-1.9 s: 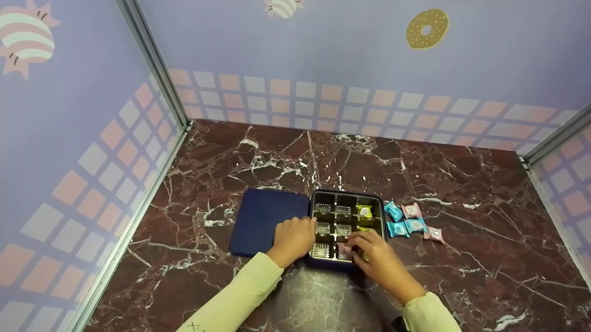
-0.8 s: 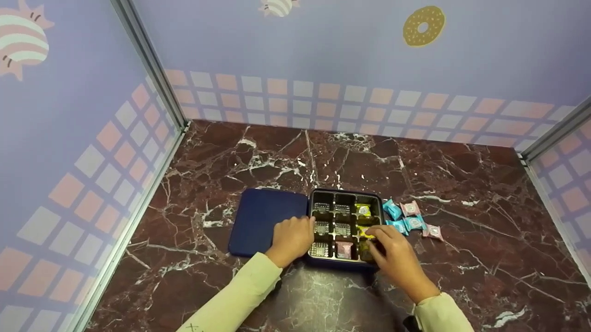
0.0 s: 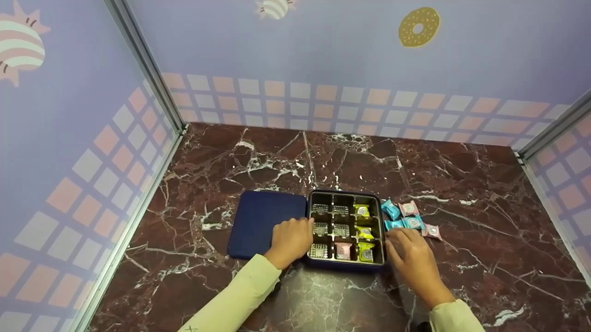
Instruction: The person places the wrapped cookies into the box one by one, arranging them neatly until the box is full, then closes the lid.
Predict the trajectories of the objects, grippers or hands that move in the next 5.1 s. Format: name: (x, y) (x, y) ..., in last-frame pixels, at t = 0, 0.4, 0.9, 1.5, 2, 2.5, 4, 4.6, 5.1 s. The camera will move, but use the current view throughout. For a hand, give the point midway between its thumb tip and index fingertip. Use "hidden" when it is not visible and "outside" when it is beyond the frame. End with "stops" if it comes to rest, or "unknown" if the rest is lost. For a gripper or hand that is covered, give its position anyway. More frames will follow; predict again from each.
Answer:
pink wrapped cookie: (431, 231) (431, 231) (431, 231) (431, 231) (431, 231) hidden (429, 243) stops
right hand: (383, 234) (397, 233) (406, 234) (414, 233) (414, 233) (417, 235) (428, 241) (425, 234) (426, 240)

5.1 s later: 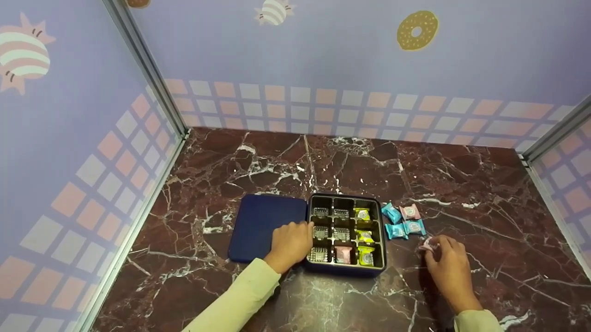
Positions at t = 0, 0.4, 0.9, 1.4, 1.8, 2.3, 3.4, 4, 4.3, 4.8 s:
pink wrapped cookie: (428, 244) (423, 245) (424, 244) (420, 243) (413, 238) (398, 231) (373, 228) (368, 227) (363, 227) (354, 227)
right hand: (427, 243) (423, 246) (423, 243) (419, 242) (413, 236) (396, 230) (367, 226) (364, 224) (359, 224) (348, 224)

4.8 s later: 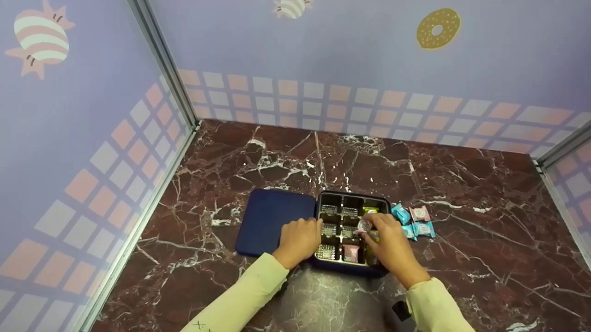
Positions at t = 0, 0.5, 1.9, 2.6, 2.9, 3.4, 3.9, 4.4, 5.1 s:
pink wrapped cookie: (364, 226) (356, 226) (351, 231) stops
right hand: (358, 222) (351, 222) (358, 220) (378, 216) (388, 217) (401, 218) stops

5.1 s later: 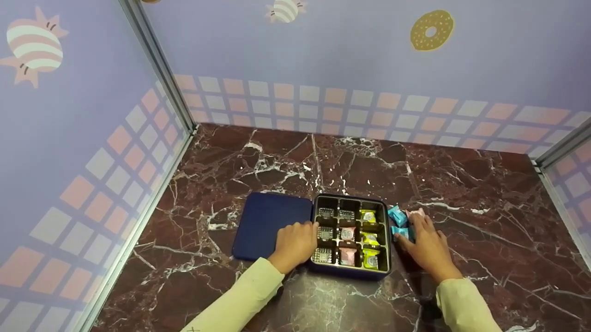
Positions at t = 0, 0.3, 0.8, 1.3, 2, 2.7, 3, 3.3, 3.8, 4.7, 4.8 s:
pink wrapped cookie: (416, 216) (416, 218) (414, 223) (416, 222) (416, 222) (417, 222) (419, 222) (418, 221) (412, 217) (397, 212) (394, 212)
right hand: (400, 220) (402, 221) (406, 217) (411, 215) (411, 215) (415, 217) (416, 217) (416, 216) (411, 212) (392, 207) (389, 207)

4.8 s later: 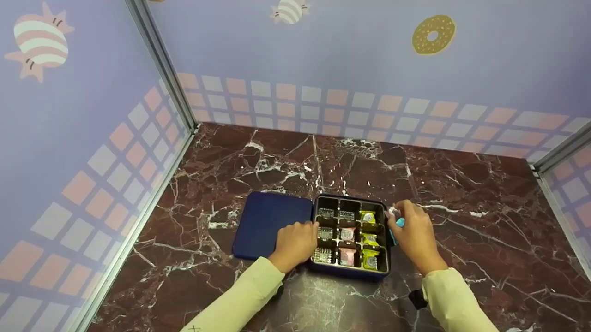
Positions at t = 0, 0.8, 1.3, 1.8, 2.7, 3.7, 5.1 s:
pink wrapped cookie: (394, 213) (378, 214) (365, 212) (358, 212) (349, 210) (347, 214) (347, 214)
right hand: (389, 208) (373, 208) (360, 207) (352, 208) (343, 206) (358, 207) (414, 227)

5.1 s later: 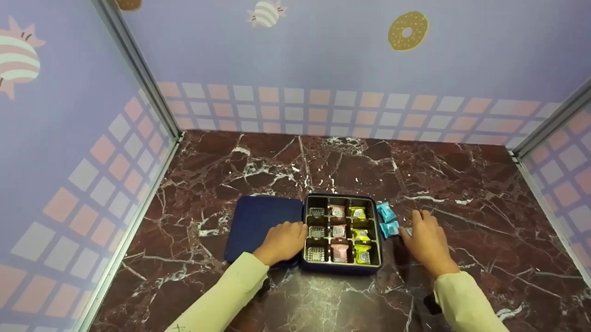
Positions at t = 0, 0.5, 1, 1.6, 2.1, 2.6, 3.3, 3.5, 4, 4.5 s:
blue wrapped cookie: (409, 231) (408, 231) (406, 232) (406, 232) (406, 229) (401, 225) (392, 218) (388, 216) (372, 217) (352, 222)
right hand: (402, 219) (406, 226) (405, 227) (407, 226) (406, 224) (400, 219) (386, 214) (382, 212) (368, 213) (349, 216)

